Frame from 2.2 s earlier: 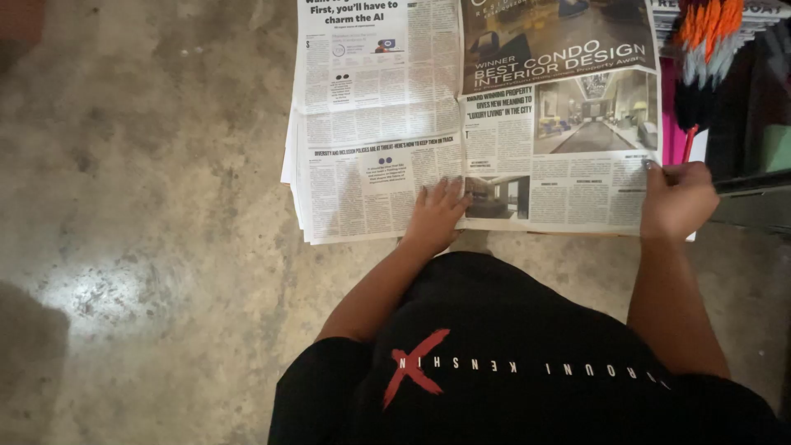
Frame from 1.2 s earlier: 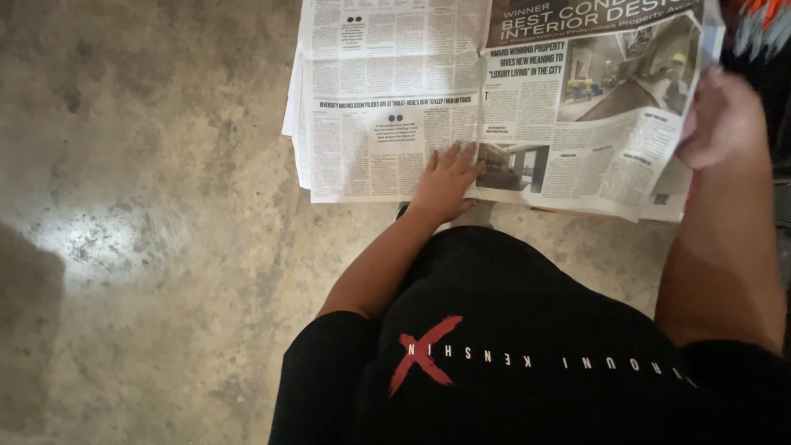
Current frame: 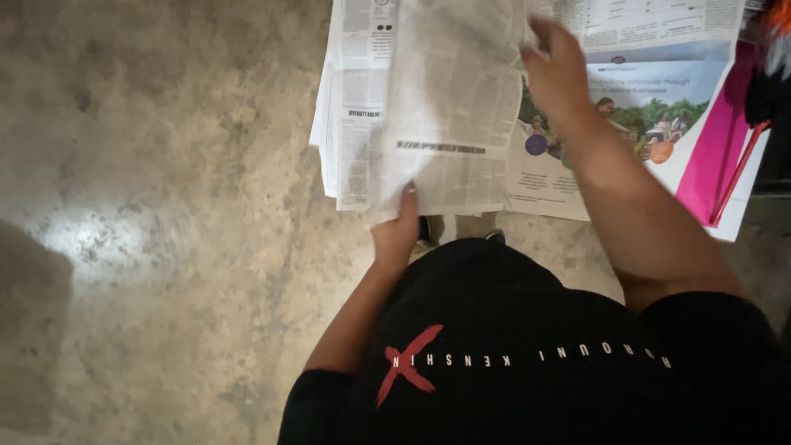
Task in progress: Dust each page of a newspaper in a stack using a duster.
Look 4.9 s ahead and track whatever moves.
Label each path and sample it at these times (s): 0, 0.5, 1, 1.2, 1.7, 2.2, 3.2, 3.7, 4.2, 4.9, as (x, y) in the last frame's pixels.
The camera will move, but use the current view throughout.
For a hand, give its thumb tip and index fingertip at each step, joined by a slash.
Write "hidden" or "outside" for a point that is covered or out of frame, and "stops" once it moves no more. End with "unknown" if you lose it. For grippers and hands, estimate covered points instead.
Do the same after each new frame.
open newspaper: (507, 68) (522, 77) (508, 59) (504, 60) (502, 75) (489, 69) stops
multicolored feather duster: (775, 64) (775, 64) (775, 64) (775, 64) (775, 64) outside (647, 134) (648, 20) outside (361, 103)
left hand: (410, 191)/(403, 178) (352, 201)/(352, 202) (362, 177)/(314, 173) (365, 160)/(323, 151) (352, 150)/(337, 143) (402, 162)/(384, 129) (494, 224)/(517, 191) (491, 223)/(513, 190) (496, 219)/(509, 181) (383, 208)/(380, 198)
right hand: (521, 45)/(518, 21) (574, 110)/(573, 90) (702, 83)/(706, 84) (695, 84)/(686, 79) (697, 97)/(710, 79) (723, 171)/(739, 173) (612, 252)/(617, 230) (634, 149)/(636, 96) (664, 130)/(682, 95) (469, 192)/(455, 166)

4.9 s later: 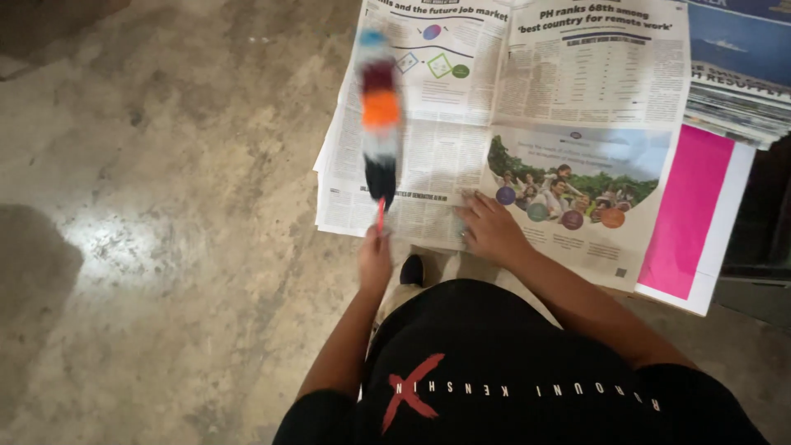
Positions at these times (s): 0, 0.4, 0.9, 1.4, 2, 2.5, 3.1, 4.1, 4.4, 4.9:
open newspaper: (491, 124) (491, 124) (491, 124) (491, 124) (491, 124) (491, 124) (508, 118) (523, 111) (530, 112) (554, 114)
multicolored feather duster: (381, 138) (346, 195) (393, 97) (386, 67) (614, 109) outside outside stops
left hand: (386, 237)/(384, 228) (332, 276)/(329, 274) (350, 162)/(352, 170) (351, 142)/(347, 148) (560, 240)/(562, 219) (545, 260)/(559, 249) (564, 254)/(556, 248) (438, 202)/(444, 206) (435, 198)/(434, 197) (441, 212)/(447, 210)
right hand: (468, 232)/(458, 207) (468, 237)/(458, 215) (468, 238)/(458, 218) (473, 241)/(464, 222) (563, 246)/(564, 229) (763, 260)/outside (698, 214)/(700, 215) (692, 159)/(705, 156) (720, 128)/(709, 124) (677, 43)/(679, 41)

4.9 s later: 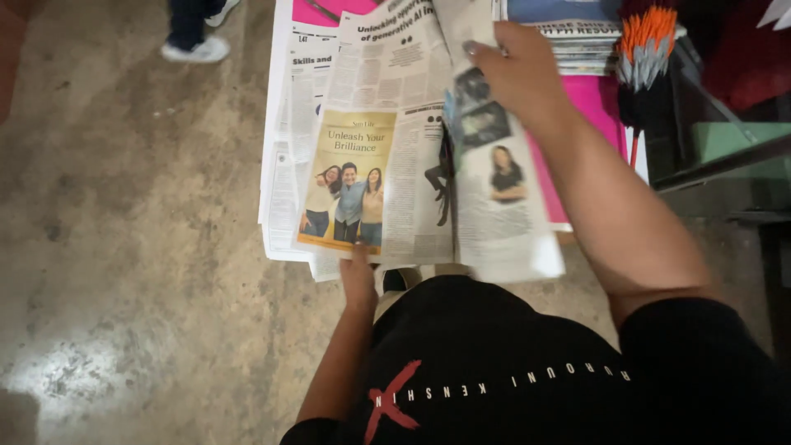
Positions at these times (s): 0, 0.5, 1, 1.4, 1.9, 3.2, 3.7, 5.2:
open newspaper: (442, 117) (455, 131) (415, 140) (442, 134) (445, 143) (453, 163) (461, 161) (451, 154)
left hand: (361, 241)/(367, 238) (341, 253)/(331, 228) (335, 161)/(329, 164) (298, 180)/(293, 184) (327, 171)/(310, 150) (449, 175)/(448, 134) (451, 161)/(459, 132) (338, 272)/(316, 273)
right hand: (470, 49)/(475, 46) (511, 65)/(503, 62) (428, 91)/(430, 81) (509, 84)/(510, 67) (517, 83)/(527, 73) (596, 92)/(611, 89) (574, 98)/(575, 82) (589, 84)/(584, 63)

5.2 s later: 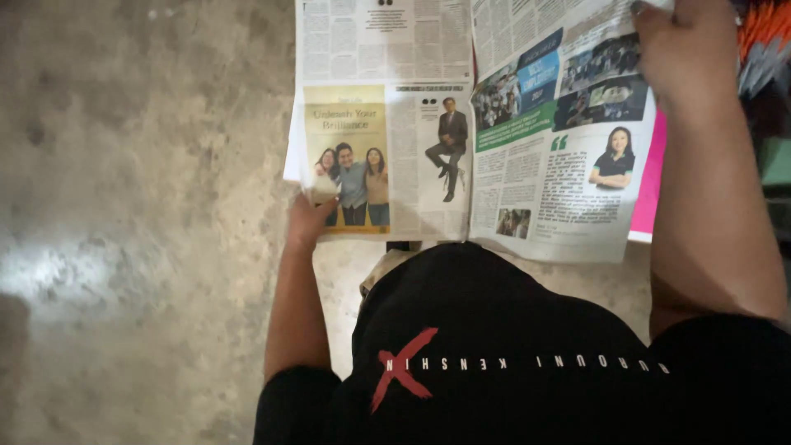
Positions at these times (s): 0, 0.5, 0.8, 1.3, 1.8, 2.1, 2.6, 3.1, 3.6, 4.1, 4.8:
open newspaper: (472, 89) (477, 51) (469, 52) (464, 58) (488, 59) (477, 58) stops
multicolored feather duster: (764, 72) (764, 72) (764, 72) (764, 72) (764, 72) (764, 72) (674, 126) (633, 178) (734, 192) (538, 112) (415, 183)
left hand: (335, 200)/(313, 198) (346, 180)/(346, 172) (335, 182)/(327, 176) (342, 158)/(325, 143) (486, 219)/(505, 187) (483, 214)/(502, 186) (487, 215)/(509, 186) (487, 216)/(505, 189) (492, 215)/(510, 186) (515, 214)/(509, 180) (356, 249)/(361, 235)

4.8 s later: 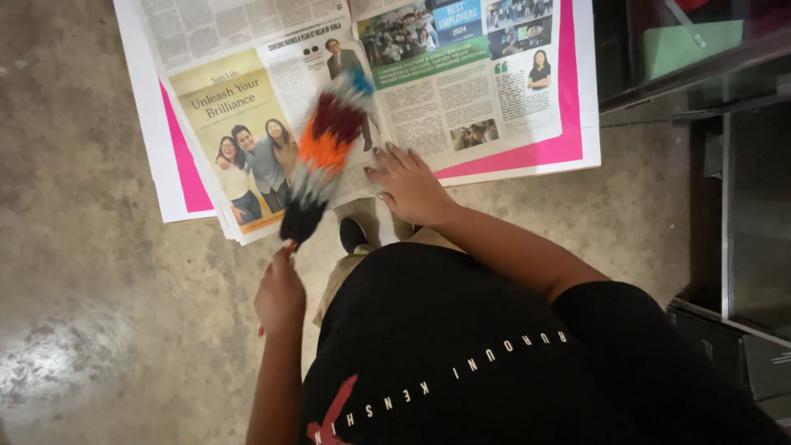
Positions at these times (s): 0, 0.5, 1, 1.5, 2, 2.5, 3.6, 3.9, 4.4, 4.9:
open newspaper: (356, 35) (356, 35) (356, 35) (356, 35) (356, 35) (356, 35) (356, 35) (335, 33) (336, 39) (334, 42)
multicolored feather duster: (315, 183) (292, 179) (253, 79) (220, 50) (261, 22) (387, 25) outside outside stops
left hand: (287, 266)/(289, 249) (264, 259)/(261, 244) (232, 164)/(221, 137) (212, 140)/(199, 117) (335, 140)/(334, 123) (389, 209)/(400, 173) (374, 198)/(380, 171) (372, 197)/(376, 173) (370, 199)/(375, 174) (396, 210)/(366, 146)
right hand: (384, 198)/(367, 171) (385, 191)/(369, 175) (379, 189)/(360, 173) (373, 196)/(359, 182) (336, 174)/(334, 151) (467, 136)/(457, 103) (560, 128)/(573, 82) (518, 140)/(536, 127) (526, 142)/(537, 124) (449, 106)/(450, 94)

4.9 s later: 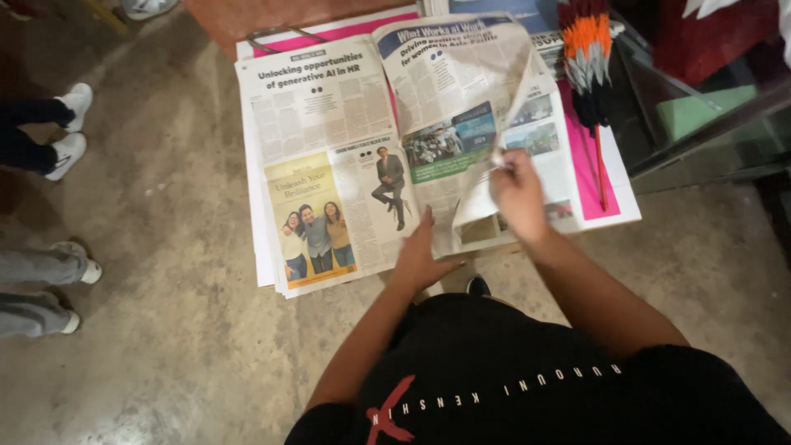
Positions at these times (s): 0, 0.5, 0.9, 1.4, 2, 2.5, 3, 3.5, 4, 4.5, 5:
multicolored feather duster: (588, 72) (588, 72) (588, 72) (588, 72) (588, 72) (588, 72) (588, 72) (587, 64) (475, 236) (452, 172) (483, 72)
left hand: (459, 264)/(430, 211) (426, 257)/(375, 215) (337, 258)/(337, 258) (310, 262)/(306, 257) (303, 264)/(273, 267) (411, 253)/(413, 222) (412, 256)/(415, 227) (414, 263)/(432, 235) stops
right hand: (497, 174)/(497, 165) (361, 216)/(356, 207) (420, 174)/(426, 146) (553, 133)/(550, 130) (483, 108)/(491, 100) (495, 105)/(501, 91) (596, 106)/(615, 84) (597, 137)/(600, 133) (518, 296)/(516, 277) (499, 234)/(492, 213) (518, 136)/(510, 120)

